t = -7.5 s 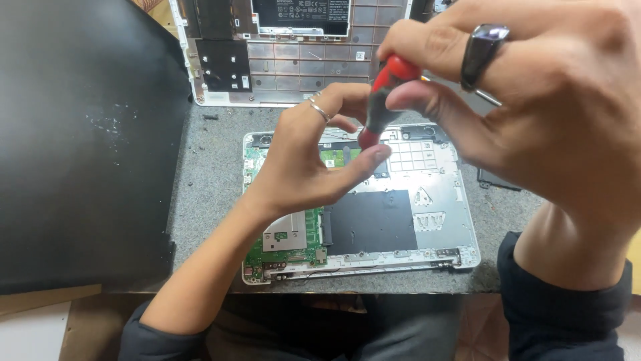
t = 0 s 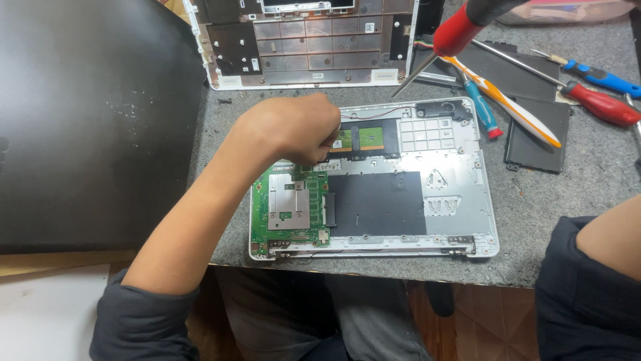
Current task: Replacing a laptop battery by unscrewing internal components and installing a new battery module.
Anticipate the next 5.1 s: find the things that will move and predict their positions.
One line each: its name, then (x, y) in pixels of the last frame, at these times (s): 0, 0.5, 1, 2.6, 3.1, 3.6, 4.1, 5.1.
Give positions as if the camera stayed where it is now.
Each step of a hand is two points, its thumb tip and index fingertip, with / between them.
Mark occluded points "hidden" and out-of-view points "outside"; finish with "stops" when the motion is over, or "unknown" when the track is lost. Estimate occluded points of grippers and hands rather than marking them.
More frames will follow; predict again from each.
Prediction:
red and black screwdriver: hidden (396, 69) (343, 109) hidden hidden hidden (308, 107) (292, 121)
left hand: (316, 148)/(315, 153) (307, 141)/(303, 147) (307, 145)/(314, 159) (321, 154)/(328, 165) (318, 154)/(330, 163) (338, 164)/(321, 154) (328, 158)/(337, 146) (320, 151)/(335, 122)

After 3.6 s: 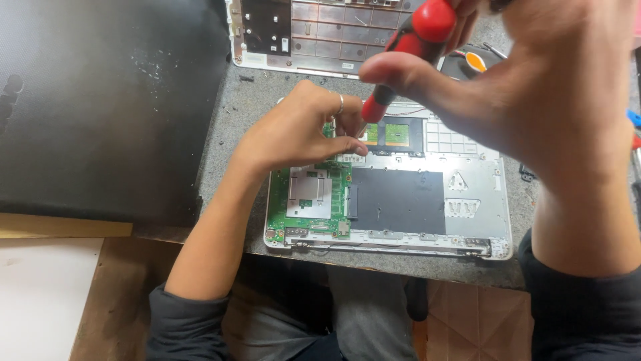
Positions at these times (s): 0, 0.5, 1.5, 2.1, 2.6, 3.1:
left hand: (367, 154)/(352, 142) (359, 147)/(368, 136) (357, 137)/(379, 108) (374, 141)/(380, 107) (366, 135)/(362, 131) (356, 133)/(366, 136)

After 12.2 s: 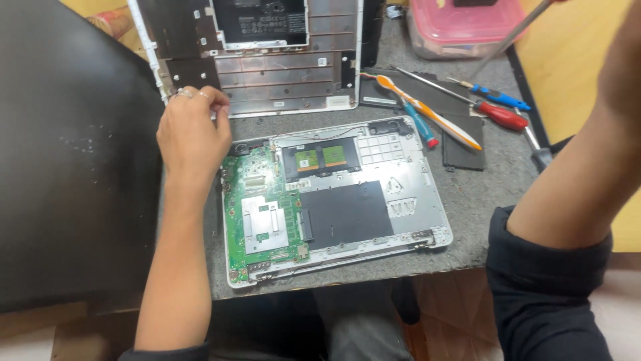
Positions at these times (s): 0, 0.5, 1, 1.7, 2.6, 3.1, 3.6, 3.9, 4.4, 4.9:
red and black screwdriver: hidden (511, 164) (498, 168) (491, 168) (506, 170) (501, 168) (482, 129) (507, 157) stops
black L-shaped laptop battery: (441, 108) (441, 108) (441, 108) (441, 108) (446, 111) (498, 25) (383, 57) (298, 81) (311, 117) (310, 116)
orange and white toothbrush: (428, 110) (428, 110) (428, 110) (428, 110) (428, 110) (428, 110) (428, 110) (418, 153) (424, 102) (451, 133)
strip of beige tape: (478, 111) (478, 111) (478, 111) (478, 111) (478, 111) (571, 39) (457, 40) (373, 40) (382, 92) (456, 58)
left hand: (222, 110)/(224, 110) (229, 117)/(225, 111) (393, 98)/(399, 74) (403, 107)/(400, 75) (441, 97)/(426, 86) (485, 15)/outside unknown

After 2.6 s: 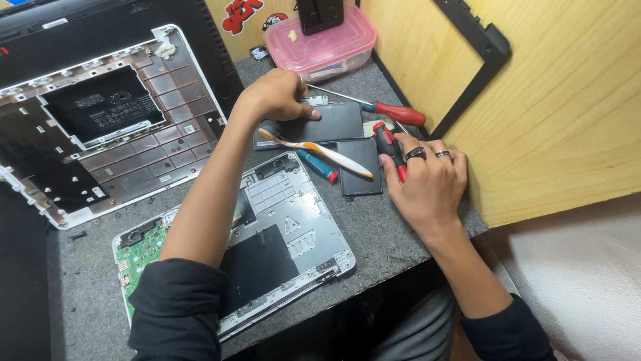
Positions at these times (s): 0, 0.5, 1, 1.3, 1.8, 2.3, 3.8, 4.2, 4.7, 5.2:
red and black screwdriver: (398, 164) (395, 163) (360, 136) (389, 155) stops
black L-shaped laptop battery: (330, 125) (314, 52) (203, 120) (119, 171) (154, 195) (153, 194) (265, 214) (255, 209) (246, 209) (247, 209)
orange and white toothbrush: (320, 150) (320, 150) (320, 150) (312, 174) (275, 138) (306, 160) stops
strip of beige tape: (372, 127) (374, 50) (255, 89) (162, 120) (205, 154) (308, 82) (266, 131) stops
left hand: (315, 117)/(302, 109) (294, 49)/(278, 33) unknown
right hand: (386, 157)/(398, 138) (383, 159)/(398, 141) (342, 156)/(350, 129) (305, 182)/(312, 173) (251, 150)/(245, 131) (296, 81)/(302, 79) (271, 241)/(259, 181) (266, 236)/(263, 177) (250, 239)/(246, 186) (253, 235)/(252, 180)

